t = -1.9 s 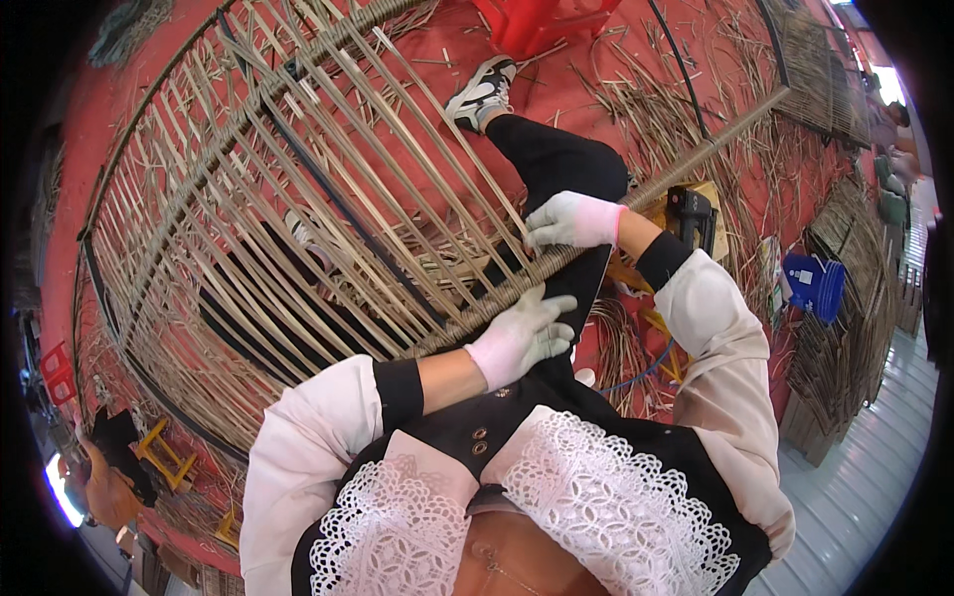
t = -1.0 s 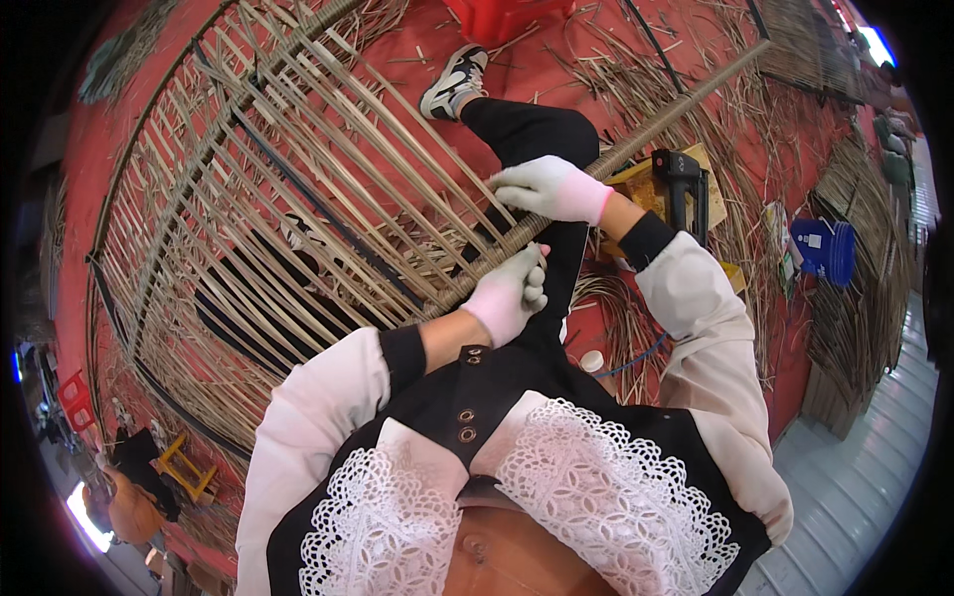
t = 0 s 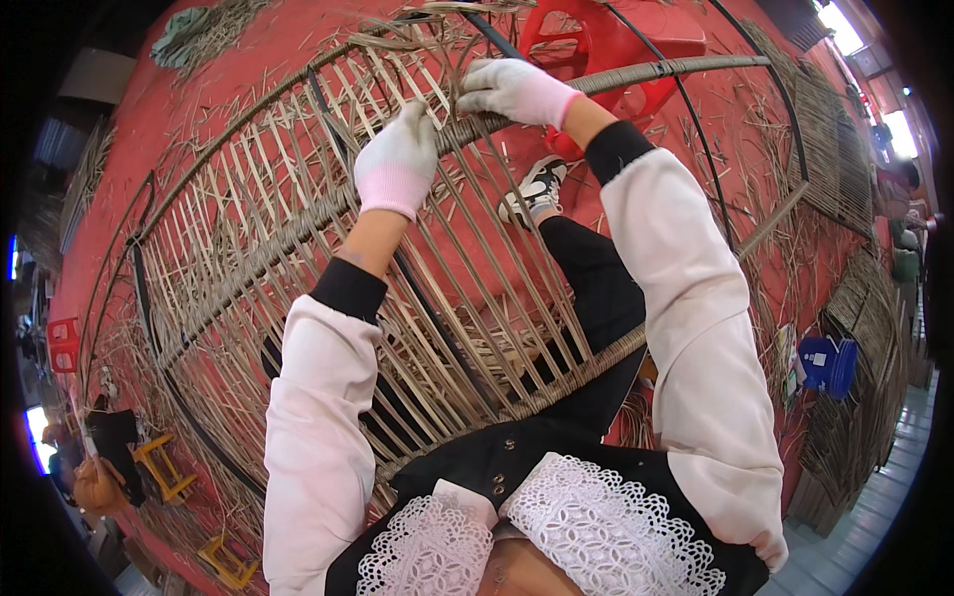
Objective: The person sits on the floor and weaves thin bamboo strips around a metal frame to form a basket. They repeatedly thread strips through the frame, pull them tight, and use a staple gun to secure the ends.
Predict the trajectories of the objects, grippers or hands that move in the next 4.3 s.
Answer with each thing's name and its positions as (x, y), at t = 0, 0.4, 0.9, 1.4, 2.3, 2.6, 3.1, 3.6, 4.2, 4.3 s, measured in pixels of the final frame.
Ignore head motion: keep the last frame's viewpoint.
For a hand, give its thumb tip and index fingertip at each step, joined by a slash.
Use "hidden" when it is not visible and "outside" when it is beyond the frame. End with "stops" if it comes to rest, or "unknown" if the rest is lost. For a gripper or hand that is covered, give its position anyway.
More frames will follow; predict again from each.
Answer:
black pneumatic staple gun: (719, 327) (719, 327) (719, 327) (719, 327) (731, 319) (753, 241) (539, 116) (739, 265) (723, 350) (721, 350)
partly woven metal basket frame: (425, 246) (446, 232) (499, 217) (496, 224) (503, 221) (482, 239) (481, 237) (482, 228) stops
thin bamboo strip: (447, 97) (457, 110) (445, 124) (442, 147) (458, 115) (470, 104) (493, 113) (480, 98) (431, 134) (432, 128)
left hand: (431, 120)/(420, 114) (482, 140)/(469, 117) (468, 136)/(459, 119) (458, 147)/(460, 120) (453, 107)/(448, 103) (480, 105)/(466, 108) (477, 112)/(472, 117) (479, 88)/(465, 109) (439, 128)/(415, 120) (434, 122)/(411, 121)
right hand: (466, 111)/(461, 99) (456, 110)/(458, 111) (477, 108)/(480, 109) (473, 167)/(474, 170) (717, 346)/(722, 340) (758, 272)/(757, 289) (556, 118)/(593, 136) (749, 296)/(755, 307) (702, 306)/(720, 296) (699, 296)/(708, 286)

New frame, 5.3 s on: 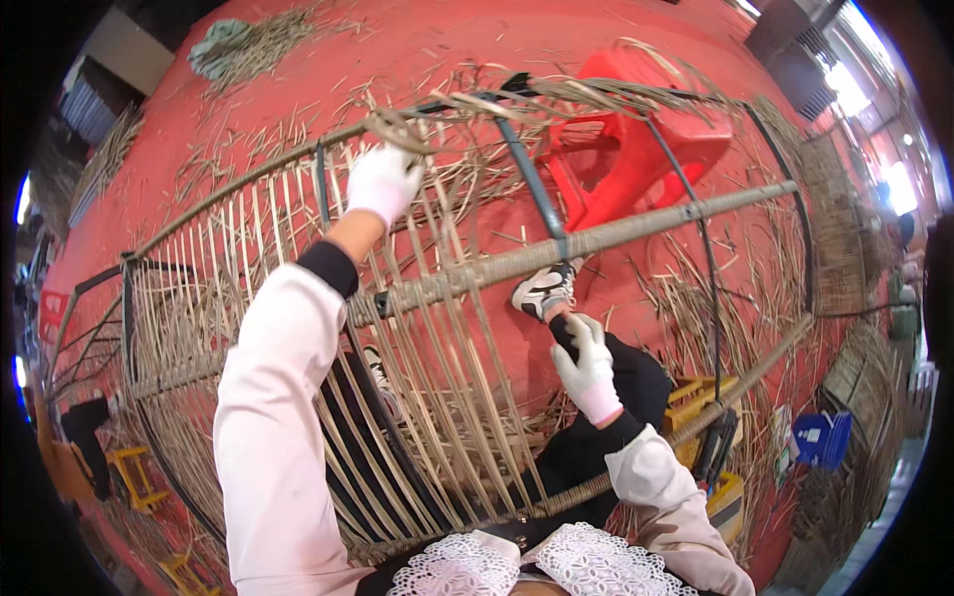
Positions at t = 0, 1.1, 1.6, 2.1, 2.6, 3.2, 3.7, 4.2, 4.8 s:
partly woven metal basket frame: (447, 343) (429, 351) (438, 328) (431, 323) (437, 297) (413, 294) (435, 324) (455, 341) (465, 366)
left hand: (421, 163)/(407, 164) (422, 107)/(427, 93) (395, 106)/(402, 98) (391, 104)/(394, 104) (388, 105)/(393, 103) (377, 101)/(386, 96) (392, 112)/(401, 104) (417, 120)/(416, 104) (409, 97)/(414, 86)
right hand: (559, 350)/(570, 314) (400, 145)/(403, 134) (402, 147)/(402, 142) (557, 357)/(561, 344) (724, 464)/(723, 457) (739, 430)/(706, 406) (693, 369)/(685, 356) (441, 120)/(427, 132) (448, 150)/(440, 129)

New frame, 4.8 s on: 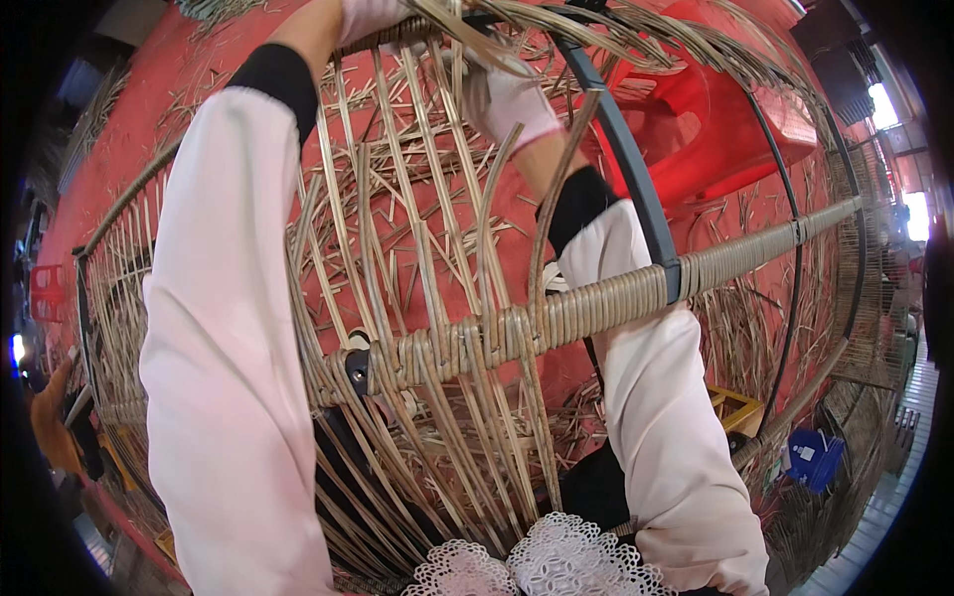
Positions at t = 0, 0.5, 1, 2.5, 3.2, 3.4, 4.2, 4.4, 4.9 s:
partly woven metal basket frame: (477, 387) (466, 389) (467, 385) (479, 440) (472, 462) (487, 455) (480, 437) (479, 423) (522, 445)
thin bamboo strip: hidden (477, 142) (468, 144) (557, 437) (578, 533) (637, 532) (532, 227) (547, 291) (544, 329)
left hand: (420, 14)/(429, 1) (435, 50)/(463, 8) (405, 28)/(426, 7) (582, 533)/(588, 524) (629, 503)/(618, 490) (507, 264)/(470, 221) (564, 304)/(548, 269) (566, 302)/(535, 257) (522, 332)/(576, 275)
right hand: (473, 92)/(463, 61) (498, 201)/(489, 206) (498, 198)/(503, 194) (576, 518)/(577, 506) (578, 528)/(580, 516) (573, 507)/(581, 496) (563, 224)/(551, 199) (572, 295)/(560, 306) (538, 400)/(545, 384)

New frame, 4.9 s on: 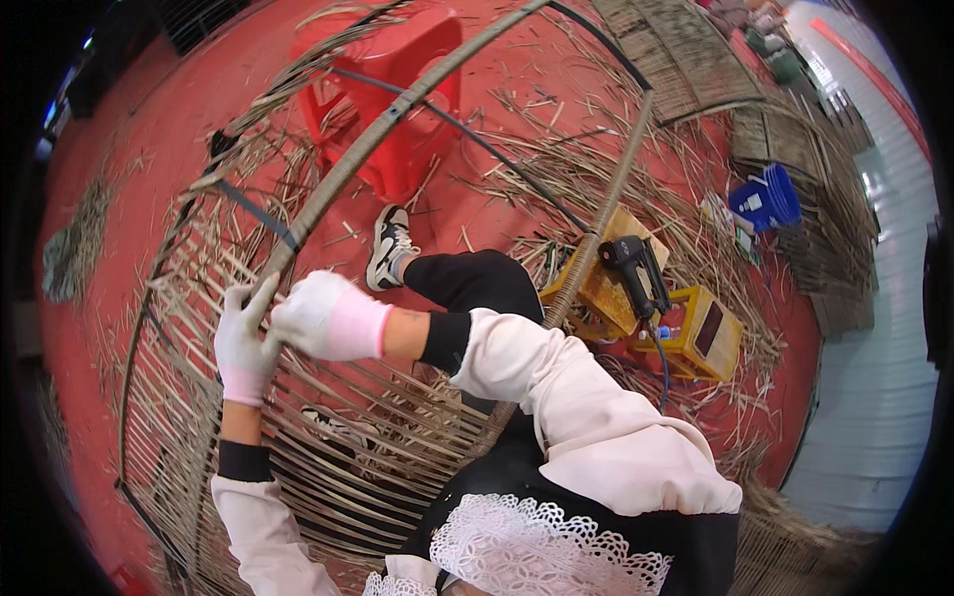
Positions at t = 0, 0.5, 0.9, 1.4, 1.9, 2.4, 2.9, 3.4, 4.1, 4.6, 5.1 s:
black pneumatic staple gun: (635, 271) (631, 266) (652, 261) (311, 234) (264, 253) (655, 238) (615, 259) stops
partly woven metal basket frame: (335, 372) (328, 357) (340, 355) (353, 353) (351, 349) (335, 353) (316, 355) (323, 355) (326, 354) (308, 359) (328, 359)
thin bamboo strip: (271, 305) (241, 270) (251, 269) (264, 261) (270, 271) (247, 259) (241, 266) (242, 269) (240, 266) (223, 244) (291, 263)
left hand: (275, 315)/(269, 273) (243, 281)/(245, 276) (248, 277)/(249, 275) (265, 258)/(265, 268) (264, 264)/(267, 269) (271, 281)/(259, 263) (261, 289)/(251, 273) (265, 287)/(252, 270) (249, 281)/(264, 265) (226, 229)/(226, 225) (196, 206)/(185, 213)
right hand: (289, 337)/(297, 329) (611, 288)/(637, 275) (645, 272)/(645, 271) (337, 258)/(360, 257) (286, 270)/(319, 265) (647, 254)/(650, 255) (593, 272)/(618, 252) (560, 185)/(587, 150) (424, 343)/(414, 337) (334, 349)/(327, 343) (336, 315)/(330, 320)

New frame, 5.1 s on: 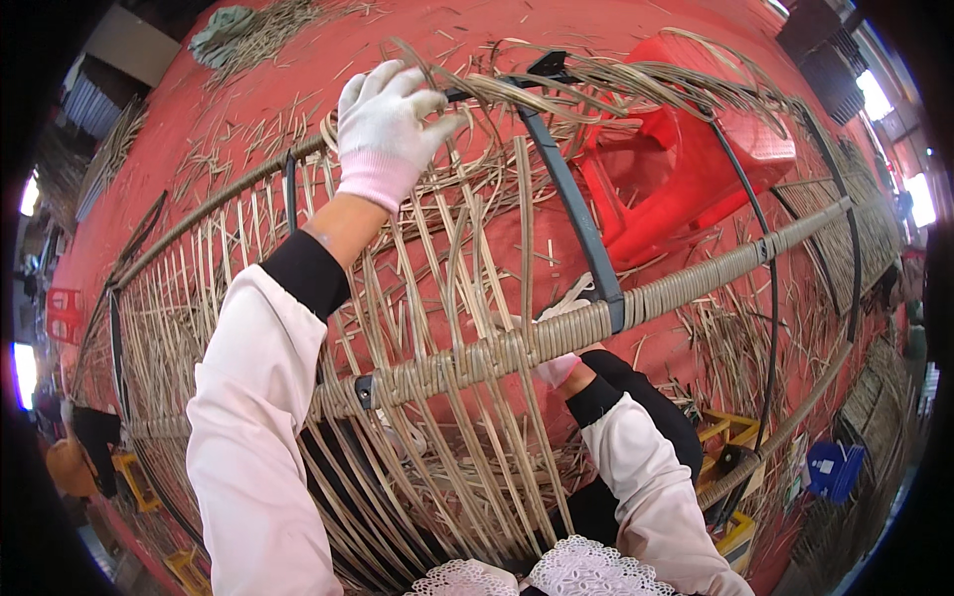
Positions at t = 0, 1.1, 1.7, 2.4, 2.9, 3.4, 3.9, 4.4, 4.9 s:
partly woven metal basket frame: (470, 402) (484, 421) (485, 431) (479, 422) (490, 435) (463, 370) (451, 402) (449, 410) (462, 406)
thin bamboo strip: hidden hidden hidden hidden (496, 221) (573, 428) (567, 456) (565, 474) (628, 567)
left hand: (460, 115)/(434, 109) (438, 91)/(427, 90) (442, 86)/(443, 88) (443, 101)/(450, 87) (442, 73)/(441, 72) (566, 588)/(582, 572) (594, 555)/(604, 544) (602, 558)/(606, 561) (554, 368)/(529, 321)
right hand: (501, 350)/(489, 346) (474, 111)/(458, 99) (476, 113)/(456, 105) (521, 332)/(524, 319) (484, 134)/(478, 128) (593, 492)/(593, 489) (589, 530)/(587, 524) (594, 525)/(586, 511) (588, 522)/(587, 520)

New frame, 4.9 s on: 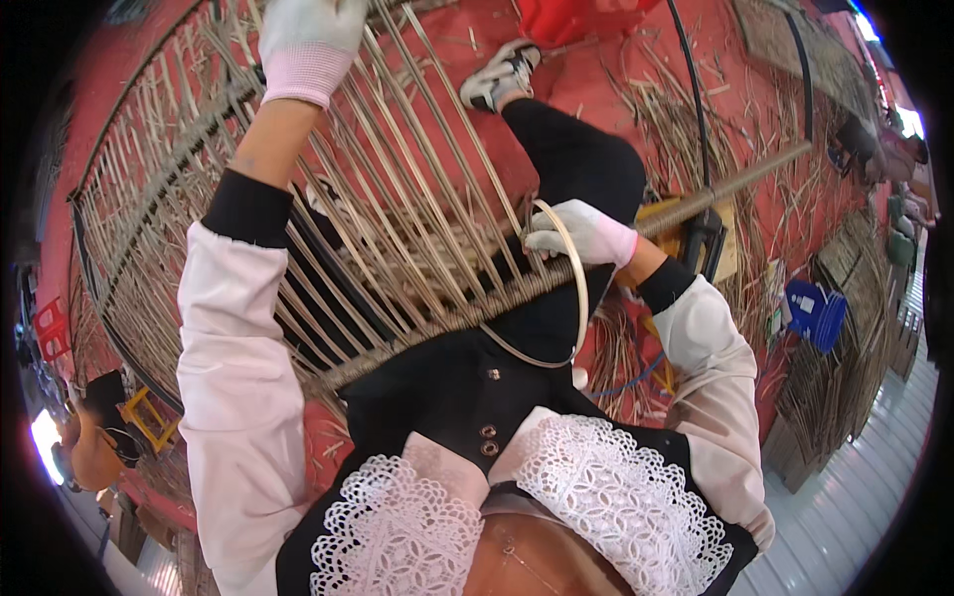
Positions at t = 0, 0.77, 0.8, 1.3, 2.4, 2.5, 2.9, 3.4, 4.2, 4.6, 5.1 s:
black pneumatic staple gun: (704, 238) (704, 238) (704, 238) (704, 238) (779, 268) (753, 170) outside outside (714, 251) stops
partly woven metal basket frame: (395, 171) (395, 146) (393, 145) (388, 146) (430, 131) (426, 125) (411, 141) (409, 135) (407, 127) (393, 115) (408, 122)
thin bamboo strip: (577, 276) outside outside outside outside outside outside outside outside outside outside
left hand: (408, 1)/outside (427, 7)/outside (426, 6)/outside (421, 14)/outside outside outside outside outside outside outside outside
right hand: (524, 236)/(526, 241) outside outside (440, 25)/(439, 32) (768, 294)/(763, 290) (753, 211)/(749, 212) outside outside (700, 241)/(728, 236) (606, 142)/(599, 121) outside

